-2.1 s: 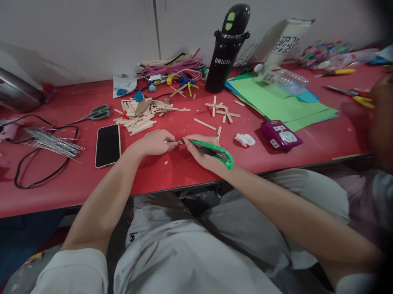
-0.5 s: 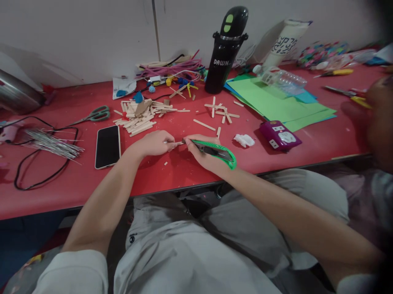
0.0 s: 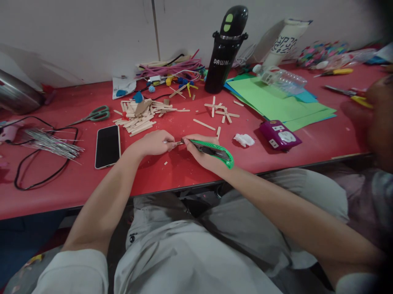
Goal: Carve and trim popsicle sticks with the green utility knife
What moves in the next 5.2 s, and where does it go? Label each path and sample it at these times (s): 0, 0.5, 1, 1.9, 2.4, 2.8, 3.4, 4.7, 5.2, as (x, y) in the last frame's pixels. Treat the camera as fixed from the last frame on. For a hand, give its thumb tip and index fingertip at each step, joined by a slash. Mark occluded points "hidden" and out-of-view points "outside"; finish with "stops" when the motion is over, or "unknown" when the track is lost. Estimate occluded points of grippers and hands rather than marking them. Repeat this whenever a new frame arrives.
right hand: (186, 141)/(183, 144) (186, 141)/(184, 145) (187, 141)/(184, 143) (187, 141)/(184, 143) (187, 142)/(184, 144) (187, 141)/(185, 143) (187, 142)/(184, 146) (190, 138)/(185, 138) (189, 133)/(187, 135)

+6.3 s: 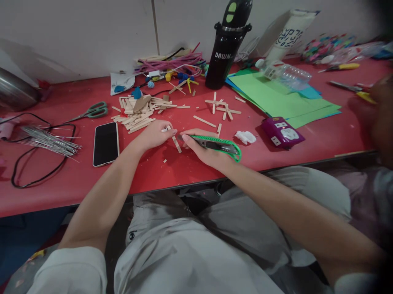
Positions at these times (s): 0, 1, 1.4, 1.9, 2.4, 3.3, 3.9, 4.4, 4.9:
green utility knife: (216, 145) (212, 146) (211, 144) (210, 147) (208, 147) (208, 149) (205, 127) (198, 124) (194, 136)
wooden popsicle stick: (176, 141) (176, 141) (176, 141) (176, 141) (176, 141) (176, 141) (172, 129) (167, 123) (172, 127)
left hand: (178, 131)/(170, 137) (177, 131)/(170, 138) (178, 127)/(171, 138) (178, 128)/(171, 138) (178, 129)/(171, 137) (178, 128)/(171, 137) (168, 119)/(161, 128) (161, 115)/(157, 127) (166, 129)/(163, 136)
right hand: (184, 136)/(181, 137) (181, 137)/(179, 140) (180, 136)/(179, 140) (179, 136)/(178, 141) (180, 138)/(177, 143) (180, 140)/(177, 144) (197, 124)/(191, 126) (201, 123)/(199, 123) (191, 141)/(191, 136)

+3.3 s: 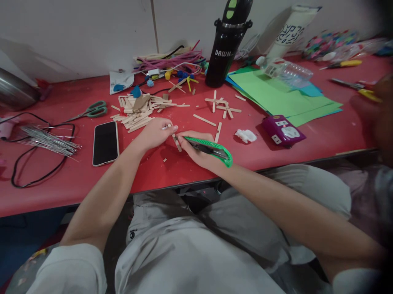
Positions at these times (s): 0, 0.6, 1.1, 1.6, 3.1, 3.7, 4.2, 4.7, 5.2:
green utility knife: (208, 148) (204, 125) (198, 122) (193, 135) (192, 134) (194, 132) (190, 137) (188, 141) (187, 142)
wooden popsicle stick: (176, 140) (171, 128) (166, 122) (171, 126) (167, 126) stops
left hand: (177, 127)/(171, 136) (167, 118)/(161, 127) (160, 114)/(156, 126) (166, 128)/(162, 135) (166, 111)/(158, 122) (171, 110)/(161, 122) (167, 113)/(159, 122) stops
right hand: (180, 139)/(177, 143) (196, 123)/(191, 125) (201, 122)/(199, 122) (190, 140)/(191, 135) (187, 132)/(197, 143) (190, 131)/(201, 143) (186, 139)/(186, 147) (187, 145)/(184, 147) (187, 146)/(187, 152)

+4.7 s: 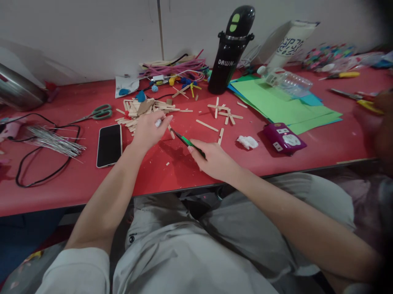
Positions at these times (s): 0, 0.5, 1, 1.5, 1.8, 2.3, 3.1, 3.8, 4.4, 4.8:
green utility knife: (192, 145) (191, 146) (192, 145) (193, 144) (192, 144) (206, 139) (202, 137) stops
wooden popsicle stick: (171, 131) (171, 132) (172, 134) (173, 134) (172, 135) (167, 131) (186, 143) (186, 140) (190, 141) (186, 142)
small white tissue wad: (158, 123) (157, 123) (158, 123) (158, 122) (159, 122) (152, 120) (170, 128) hidden hidden hidden
left hand: (171, 117)/(162, 126) (169, 117)/(161, 126) (169, 118)/(162, 125) (168, 118)/(160, 126) (168, 118)/(161, 126) (163, 114)/(156, 125) (188, 123)/(175, 136) (185, 134)/(176, 142) (185, 142)/(179, 147) (186, 143)/(181, 148)
right hand: (191, 149)/(187, 152) (191, 150)/(190, 156) (190, 147)/(195, 157) (192, 145)/(194, 154) (192, 144)/(199, 155) (201, 139)/(199, 138) (187, 146)/(188, 151) (190, 145)/(188, 146) (190, 145)/(188, 144) (192, 142)/(191, 146)

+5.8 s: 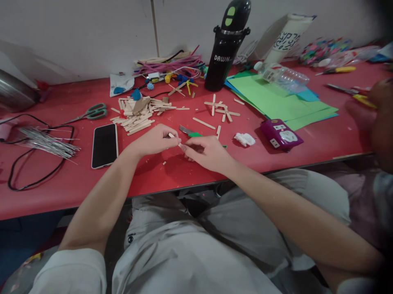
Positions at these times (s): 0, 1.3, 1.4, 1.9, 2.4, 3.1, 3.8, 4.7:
wooden popsicle stick: (180, 145) (179, 147) (179, 148) (184, 147) (185, 134) (184, 148) (182, 147) (181, 145)
left hand: (178, 142)/(171, 149) (186, 138)/(175, 146) (185, 138)/(173, 147) (188, 133)/(178, 148) (185, 136)/(176, 147) stops
right hand: (181, 147)/(186, 156) (182, 148)/(182, 153) (183, 148)/(182, 152) (183, 143)/(189, 131) (190, 134)/(195, 134) (184, 146)/(186, 154) (188, 150)/(187, 153) (187, 148)/(188, 153)

